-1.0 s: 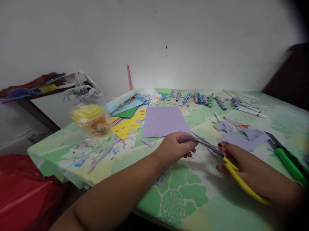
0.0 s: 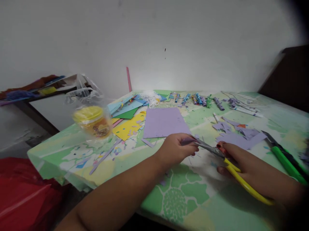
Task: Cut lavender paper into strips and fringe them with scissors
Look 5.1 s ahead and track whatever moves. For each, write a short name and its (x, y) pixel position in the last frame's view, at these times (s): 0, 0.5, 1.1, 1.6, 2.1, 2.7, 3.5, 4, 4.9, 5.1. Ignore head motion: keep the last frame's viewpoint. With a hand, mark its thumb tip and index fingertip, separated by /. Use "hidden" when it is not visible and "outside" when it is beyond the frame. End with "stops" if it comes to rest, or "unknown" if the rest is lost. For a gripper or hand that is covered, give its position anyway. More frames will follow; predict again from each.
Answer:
yellow-handled scissors: (226, 161) (225, 162) (228, 161) (230, 161) (230, 159) (231, 160) (229, 161) (235, 154) (232, 164) (231, 164)
small fringed lavender paper piece: (189, 141) (188, 142) (190, 145) (193, 148) (194, 153) (194, 154) (193, 154) (190, 145) (189, 140) (189, 140)
left hand: (197, 148)/(200, 146) (198, 152)/(200, 149) (200, 153)/(201, 153) (204, 152)/(201, 155) (201, 150)/(201, 156) (196, 149)/(199, 155) (198, 151)/(198, 157) (196, 137)/(192, 142) (196, 143)/(197, 145) (196, 143)/(198, 145)
right hand: (215, 166)/(215, 155) (215, 167)/(214, 159) (217, 165)/(220, 157) (219, 165)/(222, 157) (222, 165)/(225, 158) (223, 165)/(223, 157) (219, 168)/(218, 161) (226, 158)/(224, 147) (222, 170)/(221, 163) (222, 171)/(219, 164)

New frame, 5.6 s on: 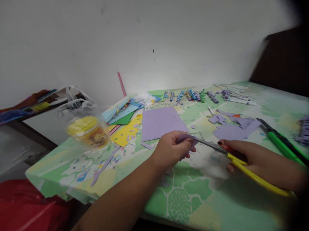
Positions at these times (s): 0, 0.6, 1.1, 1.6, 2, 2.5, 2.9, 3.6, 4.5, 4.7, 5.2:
small fringed lavender paper piece: (185, 138) (188, 144) (190, 148) (182, 137) (187, 142) (187, 143) (187, 145) (189, 143) (185, 135) (186, 137) (187, 138)
left hand: (193, 141)/(196, 145) (196, 143)/(196, 148) (197, 145)/(194, 150) (187, 135)/(187, 137) (191, 140)/(192, 143) (195, 140)/(193, 144) (196, 143)/(195, 145) (199, 140)/(195, 146) (191, 139)/(192, 143) (193, 141)/(194, 146) (197, 143)/(195, 148)

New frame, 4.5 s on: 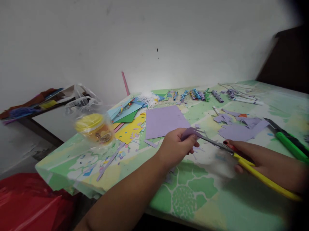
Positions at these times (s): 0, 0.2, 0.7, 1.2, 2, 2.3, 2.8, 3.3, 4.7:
small fringed lavender paper piece: (190, 133) (192, 135) (193, 135) (194, 137) (198, 133) (196, 136) (194, 144) (192, 131) (194, 137)
left hand: (196, 137)/(197, 141) (198, 139)/(200, 144) (203, 141)/(201, 146) (202, 142)/(203, 146) (200, 138)/(198, 145) (201, 136)/(202, 145) (198, 146)/(202, 150) (194, 136)/(194, 142) (198, 144)/(203, 144)

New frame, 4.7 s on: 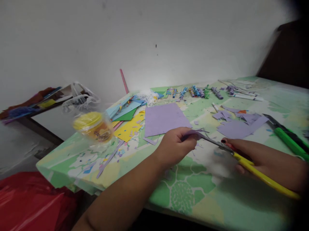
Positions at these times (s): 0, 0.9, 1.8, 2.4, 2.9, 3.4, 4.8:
small fringed lavender paper piece: (192, 133) (193, 135) (184, 123) (196, 132) (195, 134) (195, 131) (197, 128)
left hand: (196, 140)/(201, 140) (198, 141)/(201, 144) (189, 126)/(187, 132) (195, 140)/(198, 143) (196, 142)/(199, 147) (200, 140)/(200, 145) (200, 138)/(200, 146)

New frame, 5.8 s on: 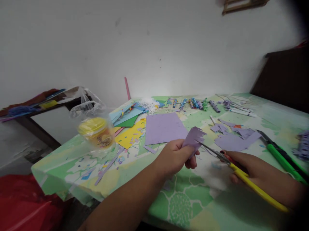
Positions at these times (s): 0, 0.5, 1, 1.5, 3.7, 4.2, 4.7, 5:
small fringed lavender paper piece: (194, 138) (194, 139) (196, 140) (195, 138) (189, 131) (195, 137) (198, 139) (198, 139)
left hand: (195, 147)/(197, 155) (195, 146)/(196, 153) (196, 148)/(197, 156) (195, 147)/(196, 153) (190, 139)/(192, 145) (198, 145)/(195, 153) (200, 148)/(199, 155) (200, 148)/(198, 155)
right hand: (225, 173)/(223, 169) (224, 176)/(216, 164) (225, 175)/(225, 174) (224, 177)/(214, 160) (222, 173)/(215, 163) (220, 174)/(213, 161) (220, 174)/(213, 163) (221, 174)/(219, 173)

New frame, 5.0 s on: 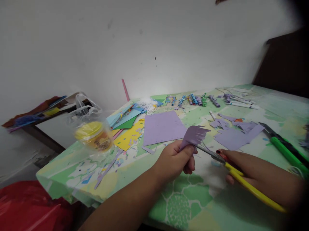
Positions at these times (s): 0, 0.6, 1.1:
small fringed lavender paper piece: (193, 137) (191, 131) (201, 137)
left hand: (196, 146)/(194, 154) (190, 141)/(191, 149) (196, 149)/(196, 158)
right hand: (221, 172)/(219, 171) (222, 169)/(217, 158) (224, 178)/(212, 156)

